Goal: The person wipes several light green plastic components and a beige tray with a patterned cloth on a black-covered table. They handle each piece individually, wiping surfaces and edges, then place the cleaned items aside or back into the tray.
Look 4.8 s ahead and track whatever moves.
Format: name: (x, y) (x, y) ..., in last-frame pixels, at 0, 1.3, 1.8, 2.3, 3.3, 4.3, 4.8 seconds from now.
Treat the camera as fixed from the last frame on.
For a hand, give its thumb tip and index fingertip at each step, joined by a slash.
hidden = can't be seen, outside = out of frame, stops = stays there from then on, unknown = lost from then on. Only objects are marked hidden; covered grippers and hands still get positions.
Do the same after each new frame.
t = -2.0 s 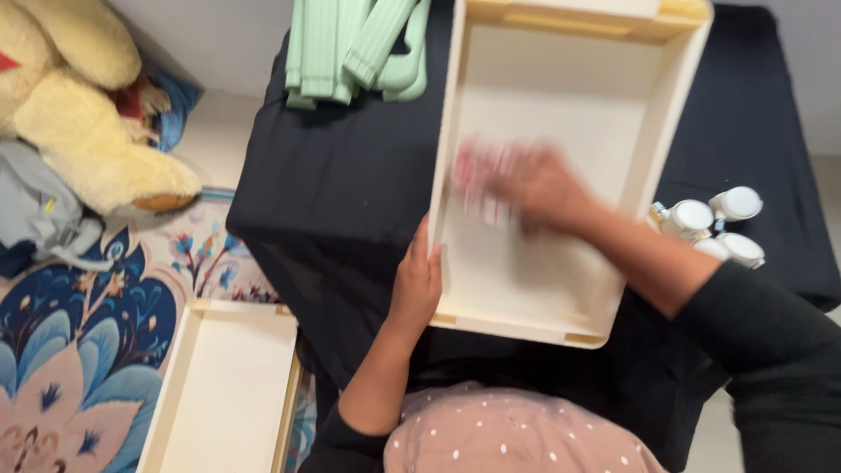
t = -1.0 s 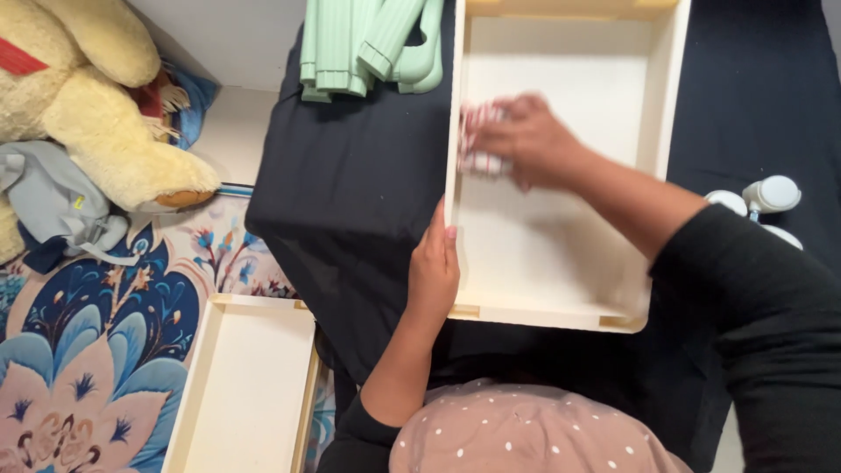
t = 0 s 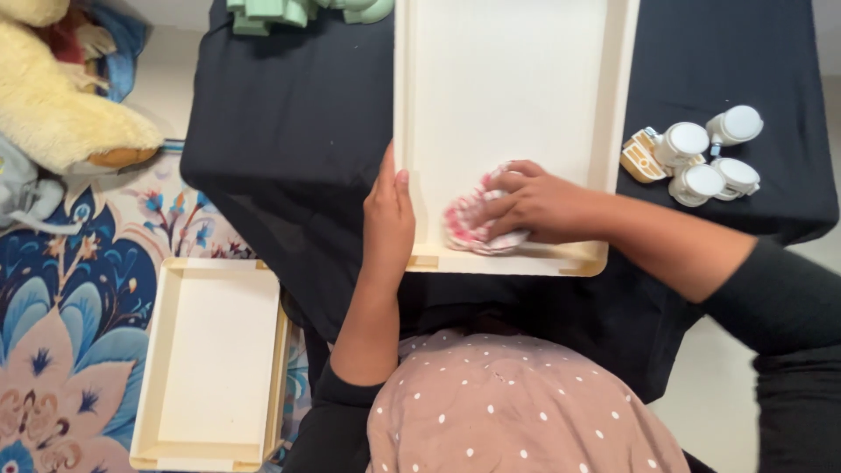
beige plastic tray: (510, 92) (528, 85) (529, 116) (505, 101) (521, 125) (387, 82) (360, 68)
red and white checked cloth: (480, 221) (491, 173) outside outside (620, 229) (440, 75) outside
left hand: (402, 171)/(395, 138) (403, 186)/(395, 151) (410, 194)/(398, 159) (398, 188)/(388, 155) (535, 285)/(534, 226) (300, 262)/(336, 223) (242, 237)/(279, 179)
right hand: (522, 247)/(486, 242) (503, 199)/(479, 182) outside (659, 34)/outside (617, 259)/(625, 222) (437, 78)/(433, 39) outside

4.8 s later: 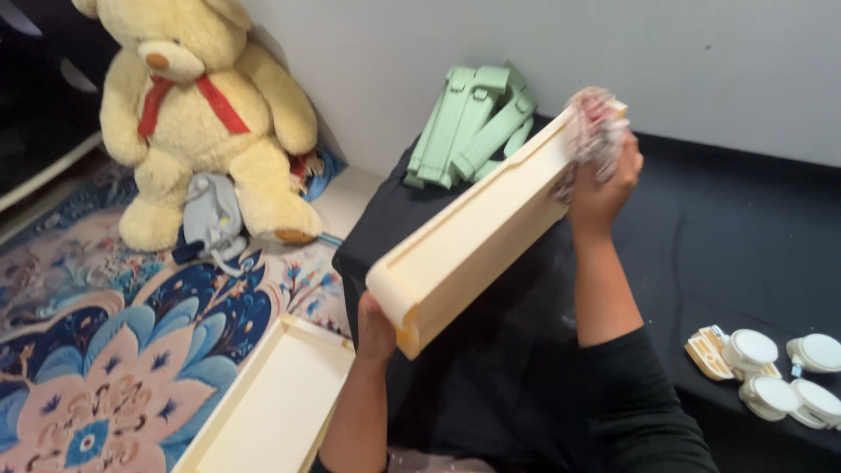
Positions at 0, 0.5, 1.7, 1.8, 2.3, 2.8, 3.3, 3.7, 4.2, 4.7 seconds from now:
beige plastic tray: (489, 226) (487, 215) (534, 262) (535, 253) (553, 218) (552, 199) (541, 204) (549, 247) (595, 263) (564, 245)
red and white checked cloth: (594, 134) (431, 291) (682, 168) (626, 195) (544, 336) (546, 317) (647, 233) (597, 367) (583, 290) (582, 355)
left hand: (367, 303)/(402, 278) (350, 263)/(381, 244) (392, 295)/(416, 273) (393, 296)/(423, 272) (425, 288)/(462, 280) (461, 283)/(502, 274) (413, 281)/(448, 260) (438, 264)/(473, 238) (503, 272)/(562, 261) (424, 279)/(454, 261)
right hand: (578, 147)/(593, 130) (434, 298)/(439, 293) (640, 196)/(676, 180) (593, 220)/(616, 194) (537, 349)/(555, 322) (527, 342)/(530, 326) (622, 276)/(664, 243) (563, 381)/(582, 366) (563, 345)/(566, 309) (585, 375)/(591, 347)

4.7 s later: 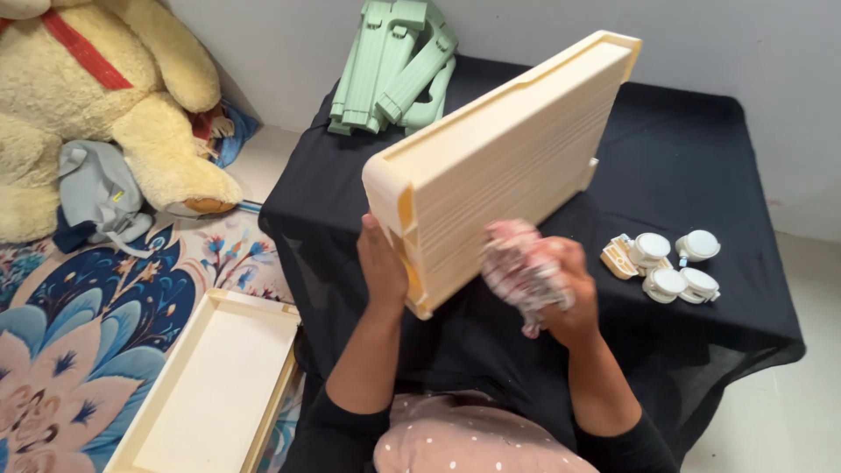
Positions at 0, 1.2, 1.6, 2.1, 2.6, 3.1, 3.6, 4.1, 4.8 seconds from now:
beige plastic tray: (499, 171) (512, 206) (504, 207) (512, 210) (519, 208) (507, 191) (507, 199) (498, 195) (500, 204)
red and white checked cloth: (523, 271) (499, 199) (486, 171) (456, 209) (487, 272) (526, 199) (480, 187) (485, 187) (825, 348)
left hand: (369, 218)/(396, 201) (408, 226)/(417, 210) (395, 234)/(403, 204) (391, 235)/(403, 213) (399, 227)/(398, 199) (394, 224)/(404, 208) (397, 227)/(406, 209) (393, 223)/(403, 207) (460, 274)/(462, 250)
right hand: (526, 288)/(530, 262) (505, 232)/(495, 200) (482, 205)/(488, 183) (461, 240)/(457, 218) (511, 315)/(489, 303) (526, 220)/(523, 202) (487, 217)/(476, 190) (495, 211)/(482, 187) (767, 374)/(832, 361)

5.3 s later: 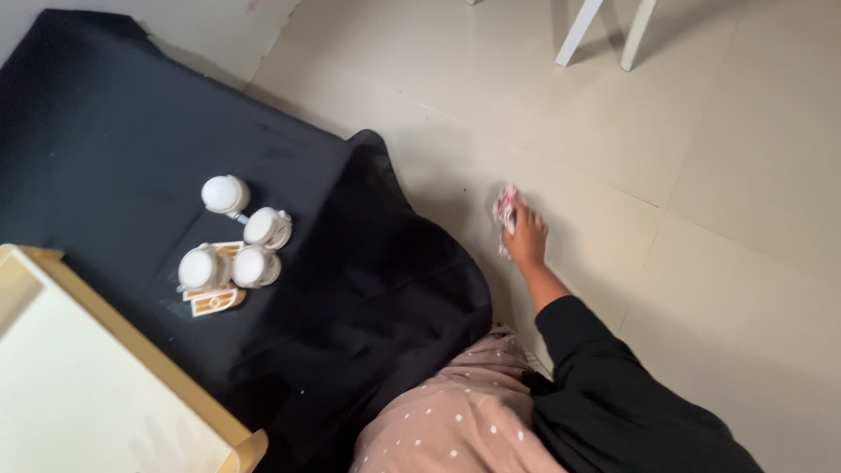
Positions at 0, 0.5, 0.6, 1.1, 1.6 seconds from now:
beige plastic tray: (75, 438) (73, 433) (72, 432) (51, 451) outside
red and white checked cloth: (507, 215) (515, 247) stops
right hand: (503, 227)/(513, 199) (496, 232)/(513, 208) (485, 212)/(501, 188) (270, 453)/(224, 427) (271, 413)/(241, 355)

